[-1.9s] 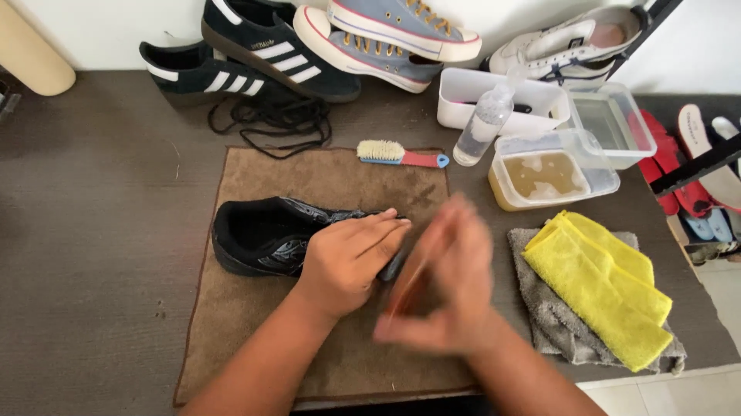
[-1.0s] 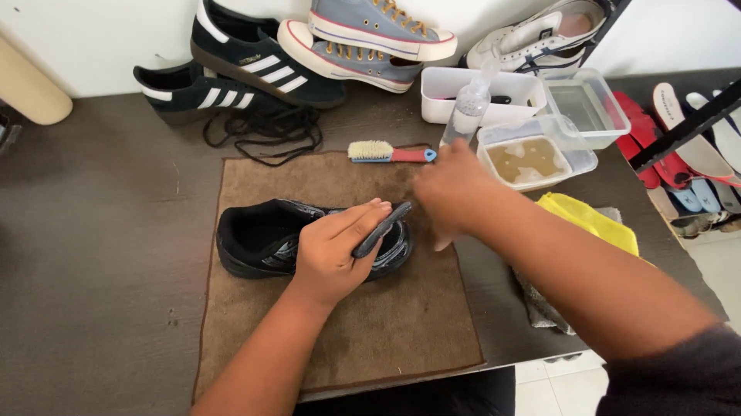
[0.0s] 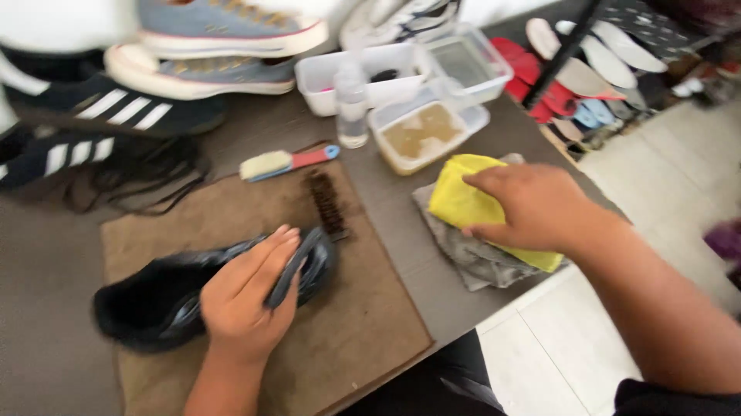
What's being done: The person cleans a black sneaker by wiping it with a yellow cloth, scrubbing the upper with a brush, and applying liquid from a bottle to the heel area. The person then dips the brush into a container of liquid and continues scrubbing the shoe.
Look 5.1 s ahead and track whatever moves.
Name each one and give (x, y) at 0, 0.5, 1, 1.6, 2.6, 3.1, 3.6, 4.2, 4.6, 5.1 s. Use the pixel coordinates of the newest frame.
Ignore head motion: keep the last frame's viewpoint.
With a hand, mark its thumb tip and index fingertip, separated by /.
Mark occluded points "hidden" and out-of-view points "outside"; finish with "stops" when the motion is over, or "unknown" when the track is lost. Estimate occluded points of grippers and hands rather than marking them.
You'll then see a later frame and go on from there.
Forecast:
black sneaker: (206, 295) (229, 288) (214, 296) (209, 293) (214, 288) (200, 289) (215, 283) (210, 290) (205, 293) (205, 296)
yellow cloth: (469, 202) (502, 187) (354, 256) (226, 296) (238, 301) (190, 331) (280, 266) (255, 314) (333, 204) (279, 251)
left hand: (291, 259)/(294, 243) (318, 260)/(320, 252) (316, 269)/(322, 257) (317, 270)/(309, 295) (306, 278)/(311, 267) (306, 265)/(309, 237) (319, 273)/(324, 256) (317, 264)/(313, 239) (315, 265)/(315, 249) (297, 261)/(292, 242)
right hand: (465, 233)/(463, 178) (494, 221)/(489, 190) (405, 305)/(374, 260) (285, 311)/(307, 263) (305, 252)/(312, 263) (281, 329)/(272, 267) (338, 198)/(337, 220) (302, 248)/(309, 249) (426, 164)/(423, 156) (331, 244)/(347, 216)

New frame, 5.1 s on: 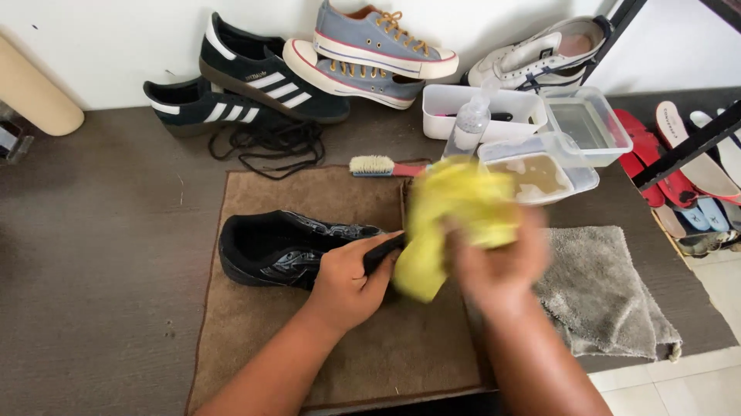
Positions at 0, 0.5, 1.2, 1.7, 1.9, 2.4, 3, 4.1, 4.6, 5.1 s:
black sneaker: (310, 251) (312, 248) (314, 251) (318, 249) (323, 250) (334, 247) (327, 246) (326, 261) (335, 285) (336, 307)
yellow cloth: (452, 220) (404, 262) (458, 245) (499, 217) (571, 240) (577, 268) (602, 272) (595, 279) stops
left hand: (392, 249)/(393, 231) (396, 258)/(398, 247) (403, 260)/(404, 245) (411, 260)/(415, 246) (411, 261)/(419, 244) (409, 263)/(415, 243) (411, 264)/(420, 244) (268, 225)/(260, 216) (287, 323)/(265, 344) (308, 295)/(282, 310)
right hand: (429, 244)/(453, 224) (418, 304)/(416, 268) (471, 213)/(442, 212) (476, 202)/(462, 212) (568, 227)/(532, 236) (561, 271)/(580, 249) (546, 314)/(557, 298) (357, 302)/(383, 249) (367, 205)/(359, 193) (342, 214)/(343, 186)

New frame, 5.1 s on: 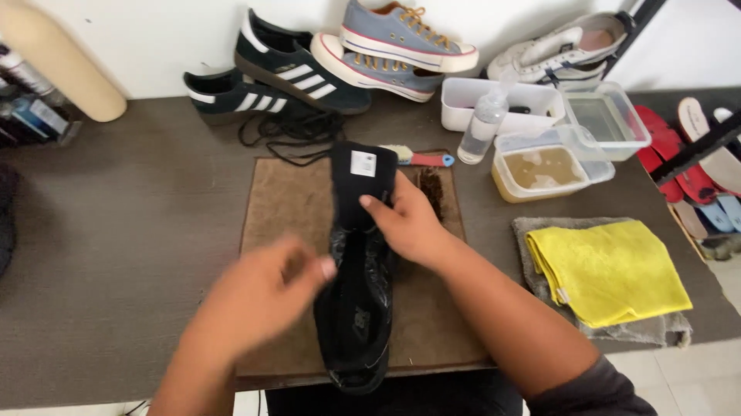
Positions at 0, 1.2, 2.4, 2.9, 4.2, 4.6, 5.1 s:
black sneaker: (357, 283) (350, 269) stops
clear plastic bottle: (483, 125) (483, 125) (493, 128) (487, 203) (477, 184) (473, 173) (469, 169)
left hand: (334, 267)/(310, 281) (346, 189)/(347, 180) (346, 194)/(354, 183) (346, 193)/(355, 182) (346, 193)/(354, 191) stops
right hand: (365, 197)/(366, 172) (427, 223)/(462, 206) (480, 126)/(508, 109) (479, 216)/(478, 176) (471, 198)/(471, 164) (470, 188)/(470, 153) (469, 183)/(466, 150)

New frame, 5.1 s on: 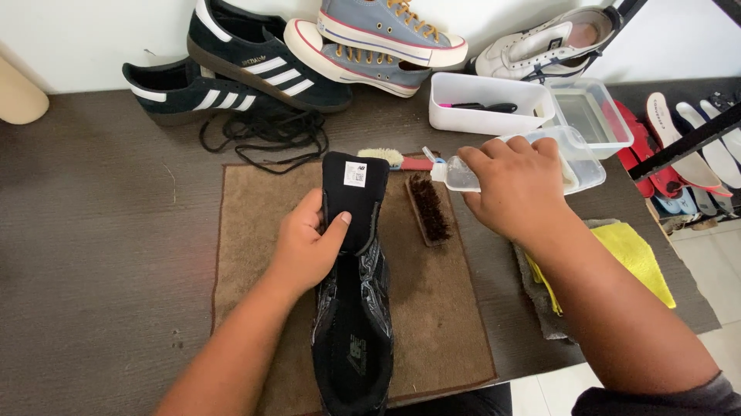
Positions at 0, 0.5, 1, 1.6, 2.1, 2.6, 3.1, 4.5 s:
clear plastic bottle: (468, 174) (463, 173) (464, 182) (474, 191) (479, 193) (472, 197) stops
right hand: (471, 192)/(467, 156) (466, 187)/(462, 155) (468, 198)/(463, 166) (475, 211)/(470, 170) stops

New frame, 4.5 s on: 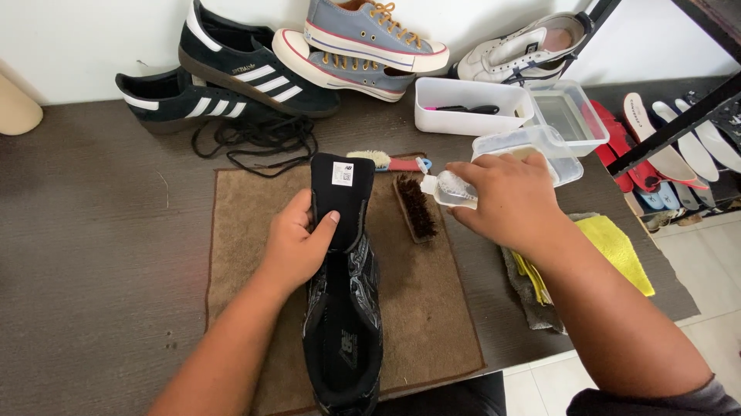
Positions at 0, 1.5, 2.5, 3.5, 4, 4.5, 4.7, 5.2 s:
wooden brush with dark bristles: (415, 208) (415, 208) (415, 208) (415, 208) (415, 208) (415, 208) (414, 207) (432, 200)
clear plastic bottle: (455, 190) (451, 188) (450, 183) (457, 127) (459, 129) stops
right hand: (457, 210)/(453, 171) (449, 203)/(448, 168) (441, 202)/(443, 161) (446, 129)/(487, 68) (453, 136)/(480, 88) (411, 223)/(453, 201) (404, 239)/(443, 226) (435, 211)/(453, 203)

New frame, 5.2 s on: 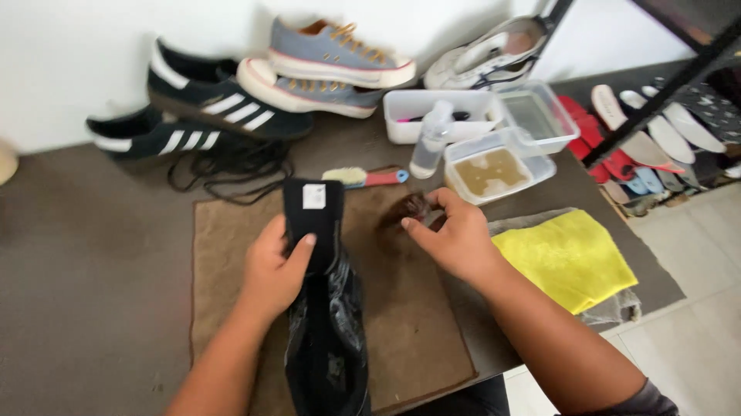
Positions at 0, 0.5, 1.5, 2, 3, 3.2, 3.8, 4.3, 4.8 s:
black sneaker: (326, 314) (323, 304) (322, 297) (326, 297) (333, 295) (332, 289) (324, 288) (323, 281) (326, 278)
wooden brush with dark bristles: (408, 211) (539, 127) (479, 170) (494, 136) (535, 138) (524, 146) (543, 146) (530, 147) (528, 144)
left hand: (304, 235)/(308, 223) (305, 238)/(306, 222) (302, 238)/(303, 226) (304, 238)/(305, 226) (313, 229)/(311, 203) (312, 223)/(314, 201) (306, 224)/(307, 211) (302, 224)/(307, 215) (303, 224)/(305, 218)
right hand: (409, 222)/(427, 213) (567, 112)/(543, 123) (486, 172)/(468, 164) (500, 150)/(484, 120) (522, 151)/(558, 122) (516, 155)/(546, 124) (527, 155)/(563, 130) (524, 158)/(560, 134) (515, 160)/(548, 133)

